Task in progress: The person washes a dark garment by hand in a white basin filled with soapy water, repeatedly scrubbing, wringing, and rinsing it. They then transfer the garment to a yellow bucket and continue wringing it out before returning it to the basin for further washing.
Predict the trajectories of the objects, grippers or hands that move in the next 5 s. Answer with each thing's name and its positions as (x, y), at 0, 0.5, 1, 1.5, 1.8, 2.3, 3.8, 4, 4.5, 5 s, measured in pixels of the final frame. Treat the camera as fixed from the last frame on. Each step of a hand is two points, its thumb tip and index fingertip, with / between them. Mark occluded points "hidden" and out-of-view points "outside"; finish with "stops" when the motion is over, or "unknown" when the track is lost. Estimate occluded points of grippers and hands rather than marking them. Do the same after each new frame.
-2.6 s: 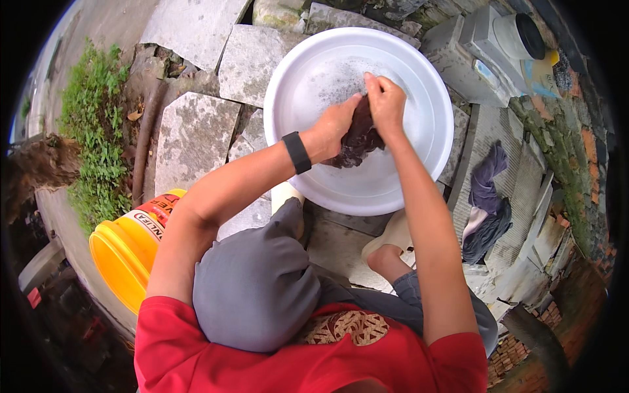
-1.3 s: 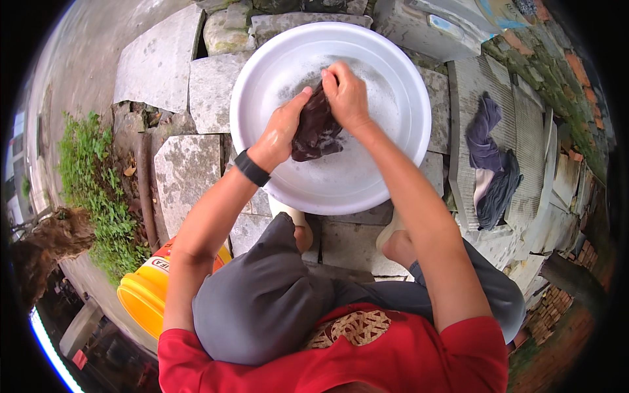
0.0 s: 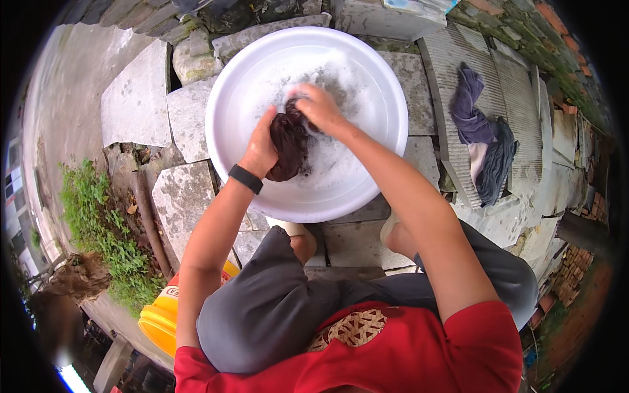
dark brown garment: (288, 143) (290, 149) (281, 127) (294, 141) (286, 153) (287, 115) (290, 140) (286, 122) (296, 145) (295, 128)
left hand: (277, 111)/(292, 109) (261, 104)/(276, 100) (263, 112)/(275, 111) (279, 124)/(281, 110) (249, 97)/(278, 94) (283, 118)/(293, 115) (264, 109)/(281, 105) (261, 116)/(278, 112) (276, 117)/(291, 116) (261, 111)/(280, 107)
right hand: (301, 100)/(300, 96) (256, 106)/(266, 111) (253, 131)/(264, 133) (311, 106)/(308, 93) (259, 130)/(266, 125) (259, 121)/(267, 123) (269, 97)/(277, 103) (255, 126)/(269, 129) (310, 110)/(310, 99) (256, 118)/(267, 122)

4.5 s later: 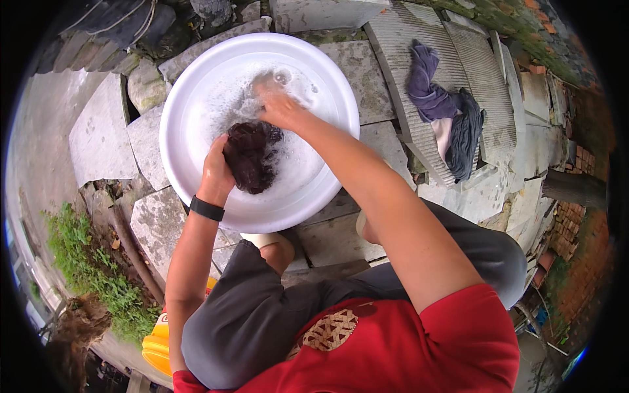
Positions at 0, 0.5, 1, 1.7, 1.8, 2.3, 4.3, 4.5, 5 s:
dark brown garment: (251, 155) (243, 140) (247, 139) (237, 144) (239, 137) (206, 117) (246, 114) (234, 100) (259, 101)
left hand: (224, 132)/(240, 128) (210, 130)/(227, 121) (220, 123)/(237, 120) (212, 125)/(241, 122) (213, 121)/(245, 119) (169, 116)/(186, 95) (226, 102)/(249, 97) (225, 99)/(242, 91) (244, 112)/(229, 107)
right hand: (259, 118)/(257, 106) (201, 140)/(213, 141) (245, 89)/(255, 84) (214, 109)/(220, 88) (232, 82)/(242, 59) (216, 138)/(215, 94) (221, 104)/(234, 98) (210, 120)/(221, 113) (269, 73)/(272, 59)

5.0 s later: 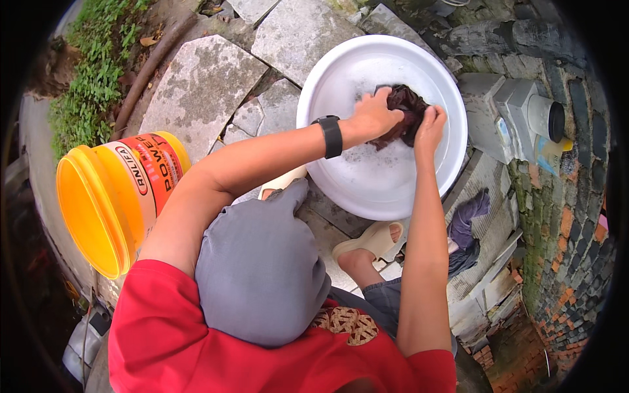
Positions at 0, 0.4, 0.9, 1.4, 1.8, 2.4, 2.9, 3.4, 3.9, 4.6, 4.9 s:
dark brown garment: (403, 114) (396, 128) (457, 110) (449, 105) (405, 110) (402, 165) (420, 139) (413, 177) (426, 139) (432, 174) (428, 182)
left hand: (399, 111)/(388, 92) (401, 93)/(400, 87) (438, 69)/(445, 90) (409, 85)/(426, 110) (419, 103)/(424, 107) (423, 152)/(418, 156) (437, 142)/(431, 153) (437, 178)/(429, 178) (437, 137)/(421, 121) (450, 158)/(457, 168) (455, 170)/(453, 171)
right hand: (426, 110)/(433, 105) (411, 121)/(415, 108) (519, 92)/(519, 61) (509, 84)/(525, 63) (445, 128)/(439, 116) (417, 105)/(407, 107) (458, 117)/(440, 84) (414, 115)/(422, 135) (442, 112)/(440, 105) (492, 134)/(467, 84) (466, 133)/(457, 115)

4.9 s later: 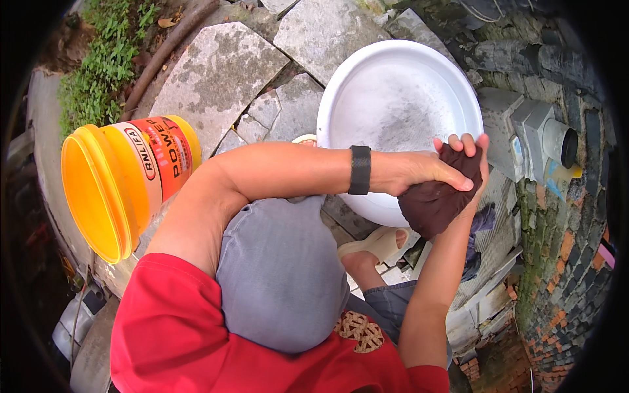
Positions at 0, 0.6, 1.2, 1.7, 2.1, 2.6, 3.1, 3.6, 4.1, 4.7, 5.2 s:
dark brown garment: (442, 194) (398, 184) (498, 229) (510, 252) (490, 261) (490, 261) hidden hidden hidden hidden hidden
purple cloth: (482, 222) (482, 222) (482, 222) (482, 222) (503, 265) (492, 252) (449, 260) (449, 260) hidden hidden hidden
red garment: hidden hidden hidden hidden hidden hidden (132, 195) (132, 195) (132, 195) (132, 195) (146, 191)
left hand: (471, 186)/(466, 185) (424, 167)/(414, 164) (453, 188)/(442, 184) (417, 151)/(412, 158) (416, 151)/(413, 158) (405, 137)/(403, 145) (341, 122)/(345, 113) (77, 153)/(84, 145) (153, 144)/(138, 121) (141, 120)/(139, 120) (165, 180)/(165, 170)
right hand: (483, 149)/(477, 130) (413, 112)/(413, 132) (511, 235)/(505, 214) (495, 266)/(510, 259) (472, 231)/(485, 225) (476, 229)/(488, 225) (473, 211)/(473, 204) (440, 155)/(439, 147) (423, 182)/(421, 181) (419, 187)/(417, 185) (420, 191)/(417, 187)

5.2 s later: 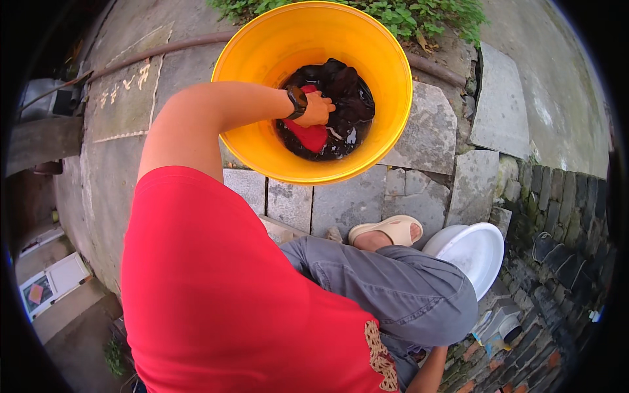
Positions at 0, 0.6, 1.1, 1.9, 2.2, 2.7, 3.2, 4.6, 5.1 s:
black garment with pale lining: (346, 112) (339, 113) (346, 111) (284, 72) (345, 45) (307, 76) (329, 68) (325, 77) (366, 49)
red garment: (309, 128) (278, 133) stops
left hand: (305, 128)/(313, 122) (320, 129)/(316, 110) (325, 122)/(322, 109) outside unknown
right hand: (442, 300)/(439, 297) (442, 306)/(440, 302) (446, 309)/(443, 305) (448, 198)/(448, 151) (366, 65)/(379, 40) (378, 108)/(368, 91) (406, 92)/(409, 74) unknown

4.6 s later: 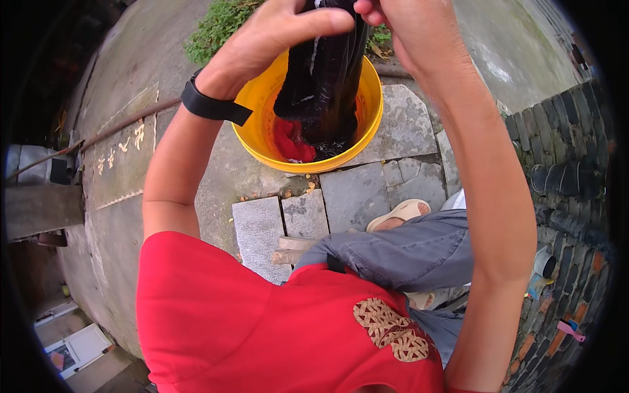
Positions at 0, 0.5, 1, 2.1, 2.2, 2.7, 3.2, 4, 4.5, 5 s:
black garment with pale lining: (324, 69) (347, 44) (360, 63) (333, 115) (329, 106) (334, 112) (325, 150) (326, 144) (308, 78) (317, 38)
right hand: outside (323, 60)/(331, 21) (362, 65)/(360, 60) (339, 50)/(338, 60) (351, 32)/(353, 53) (347, 35)/(338, 39) (323, 70)/(330, 72) (320, 70)/(323, 73) (303, 86)/(328, 38) (326, 78)/(337, 41)

